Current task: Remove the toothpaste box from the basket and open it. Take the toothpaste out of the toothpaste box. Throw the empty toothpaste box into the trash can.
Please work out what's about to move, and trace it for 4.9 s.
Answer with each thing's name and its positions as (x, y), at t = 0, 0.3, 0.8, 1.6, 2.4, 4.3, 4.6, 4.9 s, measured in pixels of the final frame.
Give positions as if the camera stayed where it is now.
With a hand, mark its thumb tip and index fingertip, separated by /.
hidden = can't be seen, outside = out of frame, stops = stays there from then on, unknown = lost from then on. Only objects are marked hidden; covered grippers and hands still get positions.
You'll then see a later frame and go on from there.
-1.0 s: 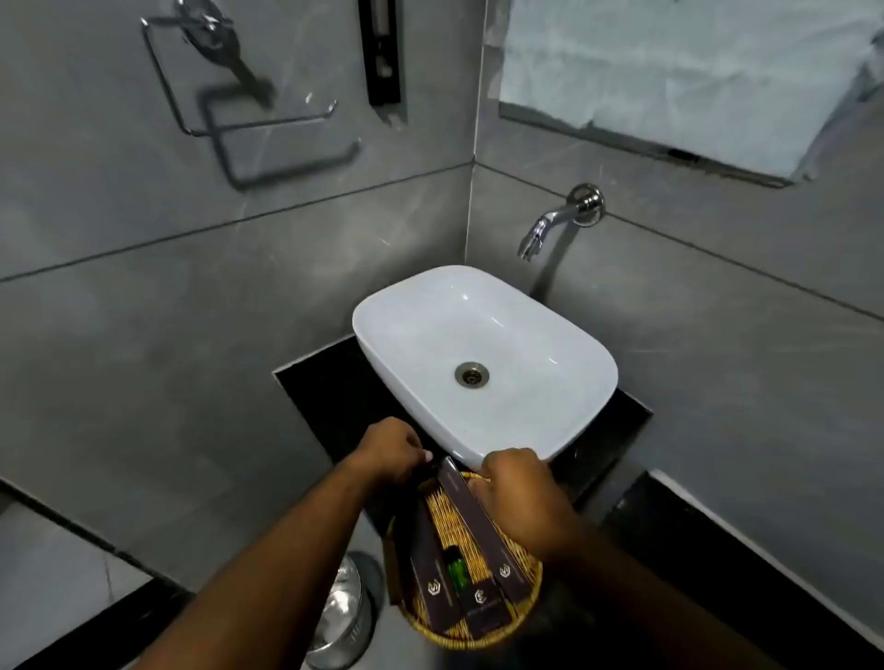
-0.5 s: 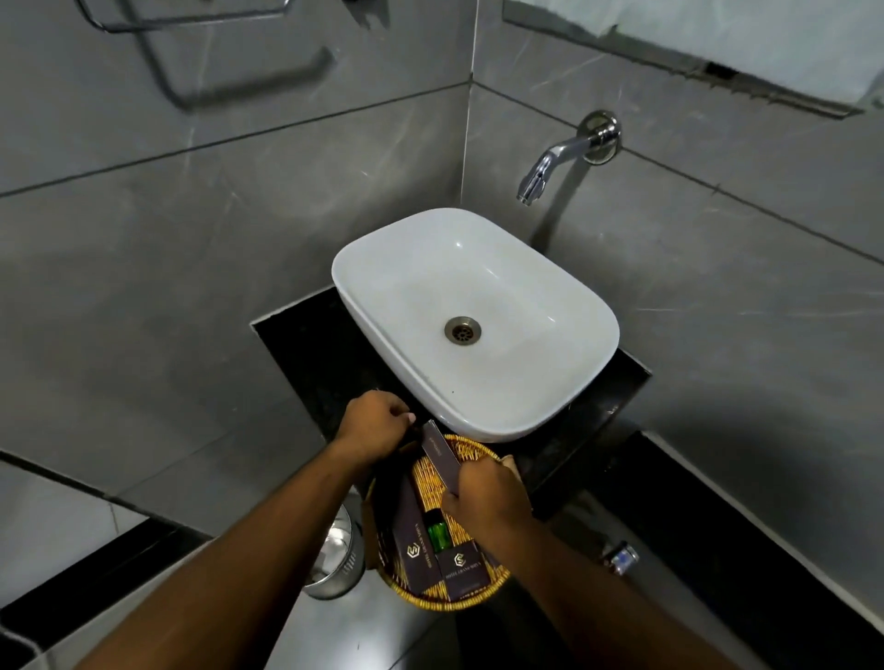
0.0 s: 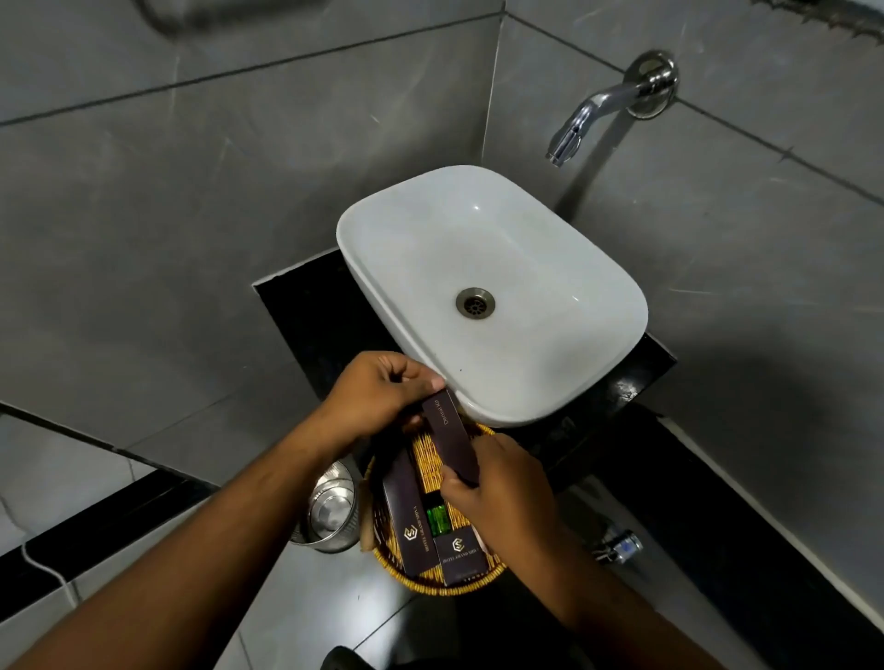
long dark brown toothpaste box: (457, 452) (457, 437) (447, 439) (442, 431) (419, 326) (269, 480) (279, 475) (291, 477)
left hand: (439, 380)/(439, 388) (426, 350)/(425, 382) (438, 390)/(437, 399) (437, 443)/(433, 443) (458, 312)/(462, 292) (276, 508)/(264, 500) (283, 500)/(275, 493) (290, 493)/(270, 492)
right hand: (442, 470)/(464, 468) (445, 462)/(466, 458) (459, 384)/(476, 377) (526, 344)/(519, 338) (475, 333)/(439, 355) unknown

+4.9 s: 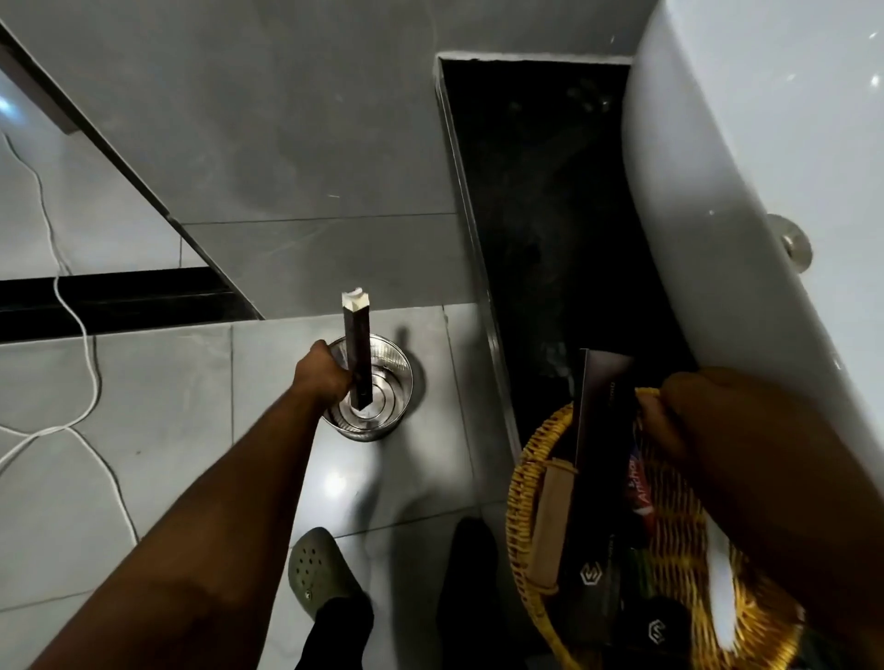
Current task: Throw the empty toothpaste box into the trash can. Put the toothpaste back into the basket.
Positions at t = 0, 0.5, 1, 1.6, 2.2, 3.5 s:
long dark brown toothpaste box: (359, 351) (371, 377) (389, 417) (389, 417) (389, 417) hidden
small red and blue toothpaste tube: (639, 483) (684, 492) (743, 491) (682, 452) (665, 447) (694, 520)
white toothbrush: (718, 560) (831, 591) outside (757, 575) (711, 547) (720, 565)
left hand: (358, 373)/(333, 358) (509, 429)/(535, 411) (814, 635)/(839, 653) (754, 550)/(763, 563) (699, 535)/(731, 582) (682, 463)/(689, 484)
right hand: (656, 445)/(680, 442) (684, 422)/(738, 428) (772, 479)/(741, 446) (760, 563)/(740, 571) (738, 547)/(711, 536) (684, 516)/(695, 536)

